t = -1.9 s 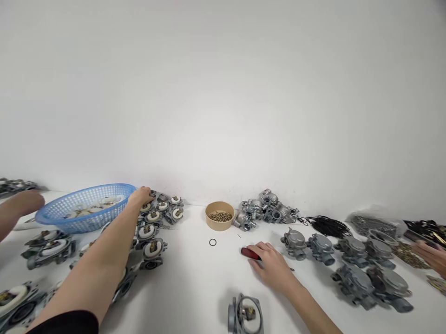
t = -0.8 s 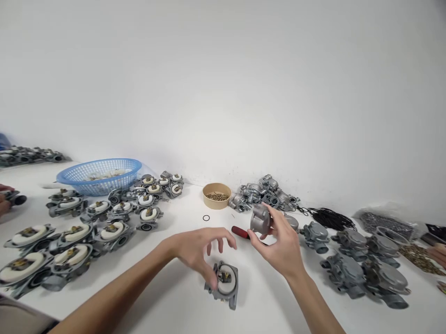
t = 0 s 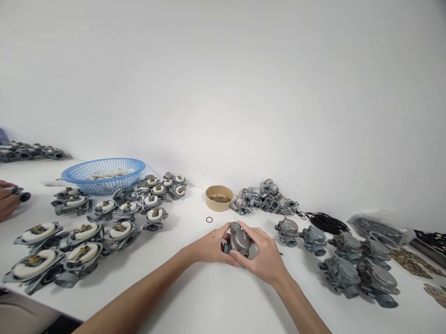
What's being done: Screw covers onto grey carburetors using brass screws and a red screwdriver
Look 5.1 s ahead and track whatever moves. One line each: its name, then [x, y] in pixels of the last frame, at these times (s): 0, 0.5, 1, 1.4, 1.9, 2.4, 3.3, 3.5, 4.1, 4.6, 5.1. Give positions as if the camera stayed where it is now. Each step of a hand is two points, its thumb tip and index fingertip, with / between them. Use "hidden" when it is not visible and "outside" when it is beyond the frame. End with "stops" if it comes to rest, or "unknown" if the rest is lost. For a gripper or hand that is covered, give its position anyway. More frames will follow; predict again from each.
brass screw: hidden hidden hidden hidden hidden hidden hidden [241, 232] [243, 240] stops
left hand: [237, 266]/[240, 234] [235, 268]/[239, 223] [224, 196]/[225, 195] [226, 196]/[224, 193] [221, 193]/[219, 191] [235, 192]/[232, 192] [236, 232]/[237, 228] [226, 246]/[229, 241] [227, 248]/[226, 246] [225, 245]/[226, 248] [222, 248]/[225, 250]
right hand: [235, 249]/[238, 219] [235, 249]/[234, 228] [237, 251]/[235, 228] [241, 261]/[236, 225] [237, 264]/[233, 226] [251, 234]/[248, 218] [258, 228]/[253, 225] [245, 231]/[244, 229] [245, 239]/[246, 241] [244, 240]/[244, 244] [245, 242]/[245, 248]

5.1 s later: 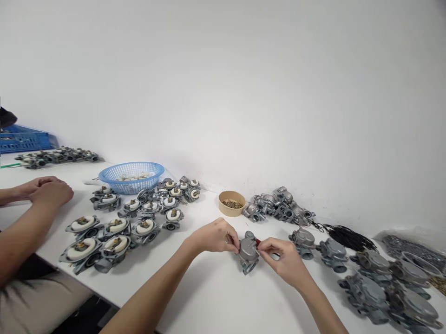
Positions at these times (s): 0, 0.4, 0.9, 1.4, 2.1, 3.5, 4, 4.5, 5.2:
grey metal carburetor cover: [248, 248] [248, 248] [248, 248] [248, 248] [248, 248] [248, 248] [248, 248] [254, 249] [252, 257]
brown paper bowl of brass screws: [231, 203] [231, 203] [231, 203] [231, 203] [227, 201] hidden hidden [343, 332] [345, 332]
left hand: [237, 251]/[240, 254] [238, 253]/[240, 251] [237, 252]/[238, 252] [237, 252]/[239, 254] [222, 208]/[224, 207] [242, 226]/[244, 226] [231, 214]/[234, 212] [261, 267]/[254, 235] [253, 272]/[258, 244]
right hand: [260, 248]/[260, 254] [260, 248]/[259, 252] [262, 249]/[261, 255] [263, 250]/[259, 257] [277, 231]/[272, 224] unknown

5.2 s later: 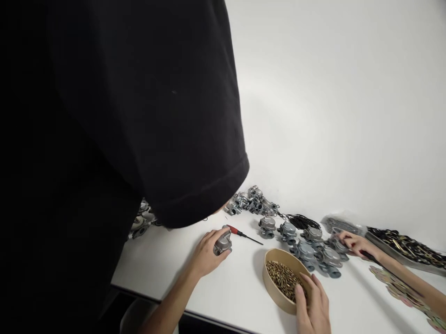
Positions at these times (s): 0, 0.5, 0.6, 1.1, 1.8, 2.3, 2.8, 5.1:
left hand: [226, 250]/[230, 228] [213, 230]/[214, 221] [210, 227]/[211, 220] [210, 226]/[210, 219] [215, 224]/[217, 213] [220, 212]/[218, 201] [215, 210]/[215, 204] [210, 211]/[188, 200]
right hand: [300, 283]/[299, 275] [300, 285]/[297, 276] [297, 285]/[299, 275] [232, 300]/[224, 289] [234, 307]/[226, 295] [237, 304]/[226, 293] stops

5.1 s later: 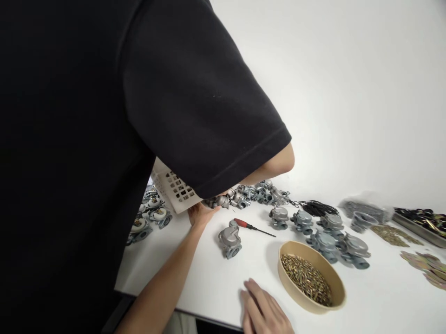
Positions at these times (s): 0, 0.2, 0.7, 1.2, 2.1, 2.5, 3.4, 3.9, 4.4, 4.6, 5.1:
grey carburetor body: [230, 244] [230, 244] [230, 244] [230, 244] [230, 244] [230, 244] [230, 244] [231, 244] [219, 248] [209, 251] [220, 256]
grey metal carburetor cover: [231, 236] [231, 236] [231, 236] [231, 236] [231, 236] [231, 236] [231, 236] [231, 235] [220, 240] [211, 243] [221, 251]
red screwdriver: [247, 225] [247, 225] [247, 225] [247, 225] [247, 225] [247, 225] [247, 225] [247, 225] [244, 225] [242, 224] [244, 207]

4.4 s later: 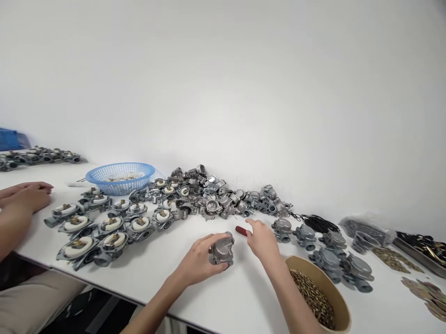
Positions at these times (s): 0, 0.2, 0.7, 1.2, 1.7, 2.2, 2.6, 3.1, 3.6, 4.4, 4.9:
grey carburetor body: [222, 255] [212, 257] [221, 263] stops
grey metal carburetor cover: [223, 247] [214, 249] [223, 258] stops
red screwdriver: [247, 233] [243, 231] [247, 213] [245, 220] [243, 222] [238, 226] [238, 223] stops
left hand: [223, 263]/[231, 237] [211, 265]/[221, 237] [218, 270]/[227, 245] [219, 269]/[228, 247] [220, 269]/[228, 246] [223, 271]/[229, 247] stops
right hand: [253, 231]/[247, 222] [248, 234]/[240, 226] [246, 216]/[252, 197] [246, 225]/[253, 205] [246, 228]/[252, 208] [241, 233]/[244, 212] [240, 229]/[242, 210] [241, 226]/[243, 208] [237, 229]/[244, 209] stops

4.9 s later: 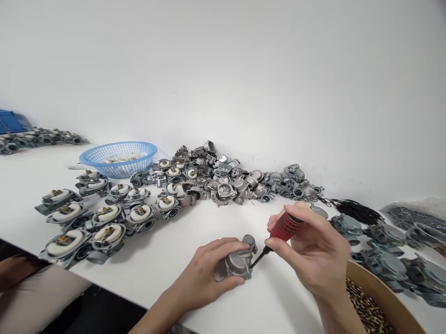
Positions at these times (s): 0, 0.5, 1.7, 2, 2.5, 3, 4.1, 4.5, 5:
red screwdriver: [280, 232] [276, 234] [285, 230] [291, 227] [289, 226] [289, 227] [279, 225] [279, 229] [285, 233]
brass screw: hidden hidden [245, 271] [251, 264] stops
left hand: [243, 280]/[247, 247] [244, 281]/[248, 248] [243, 287]/[239, 244] [241, 282]/[239, 246] [239, 273]/[240, 247] stops
right hand: [273, 239]/[288, 211] [273, 240]/[286, 215] [284, 233]/[306, 204] [286, 229]/[310, 202] [284, 228]/[305, 201] [283, 230]/[304, 204] [273, 234]/[289, 205] [271, 236]/[286, 209] [280, 237]/[289, 214]

